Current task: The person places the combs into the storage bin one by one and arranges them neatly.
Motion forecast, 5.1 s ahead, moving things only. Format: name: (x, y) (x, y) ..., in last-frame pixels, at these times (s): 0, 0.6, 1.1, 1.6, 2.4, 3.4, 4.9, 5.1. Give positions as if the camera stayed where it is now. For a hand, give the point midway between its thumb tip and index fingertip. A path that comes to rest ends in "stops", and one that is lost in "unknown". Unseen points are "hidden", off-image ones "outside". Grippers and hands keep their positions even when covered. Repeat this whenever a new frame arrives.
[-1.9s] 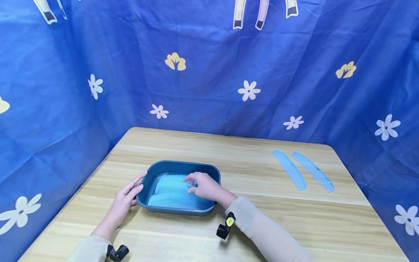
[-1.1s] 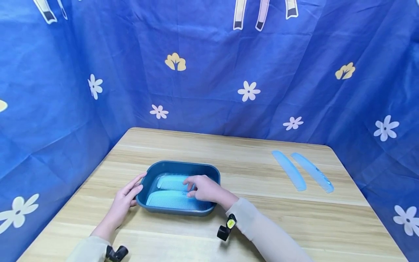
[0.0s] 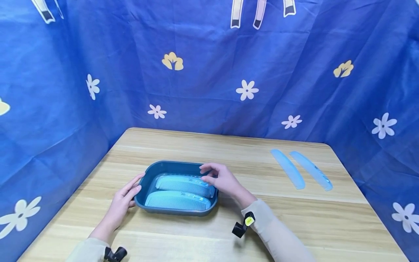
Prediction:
right hand: (189, 174) (206, 168) (219, 170) (231, 171) (252, 171) (279, 163) stops

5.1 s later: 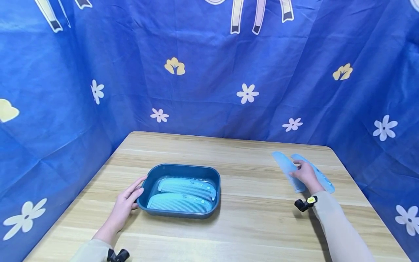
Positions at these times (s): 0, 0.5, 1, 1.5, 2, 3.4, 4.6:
light blue plastic comb: (289, 171) (289, 170) (286, 166) (280, 166) (273, 166) (254, 167) (230, 167)
right hand: (282, 168) (283, 164) (281, 161) (275, 161) (267, 162) (248, 163) (223, 161)

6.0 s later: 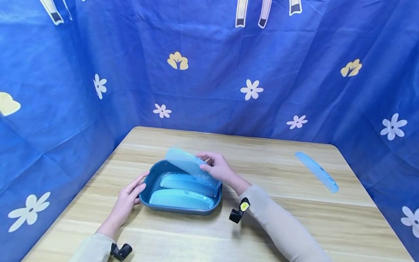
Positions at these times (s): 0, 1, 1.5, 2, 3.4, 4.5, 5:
light blue plastic comb: (194, 167) (189, 183) stops
right hand: (186, 161) (181, 176) (183, 174) (189, 173) (218, 164) (259, 158) (275, 160)

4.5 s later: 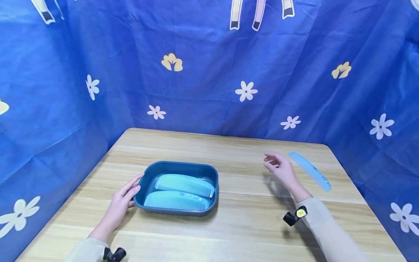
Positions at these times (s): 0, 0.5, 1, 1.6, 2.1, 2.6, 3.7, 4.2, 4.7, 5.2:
light blue plastic comb: (312, 170) (312, 170) (312, 170) (312, 170) (312, 170) (310, 168) (304, 167) (299, 168) (295, 168) (291, 169)
right hand: (254, 159) (270, 160) (284, 161) (301, 161) (306, 164) (304, 169) (298, 164) (293, 164) (288, 164) (284, 163)

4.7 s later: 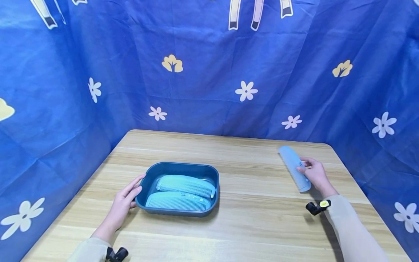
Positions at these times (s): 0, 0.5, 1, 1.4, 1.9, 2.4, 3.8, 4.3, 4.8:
light blue plastic comb: (295, 168) (291, 169) (284, 168) (278, 169) (271, 170) (264, 171) (236, 177) (223, 179) (210, 177)
right hand: (290, 163) (285, 163) (277, 163) (270, 164) (263, 165) (256, 165) (229, 171) (216, 172) (203, 171)

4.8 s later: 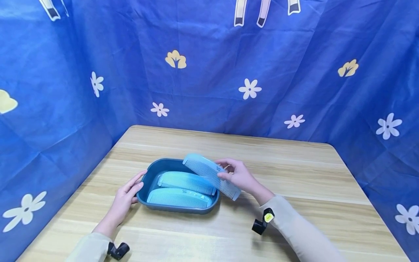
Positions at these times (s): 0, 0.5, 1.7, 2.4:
light blue plastic comb: (212, 175) (198, 174) (181, 192) (178, 197)
right hand: (205, 169) (190, 167) (172, 189) (174, 192)

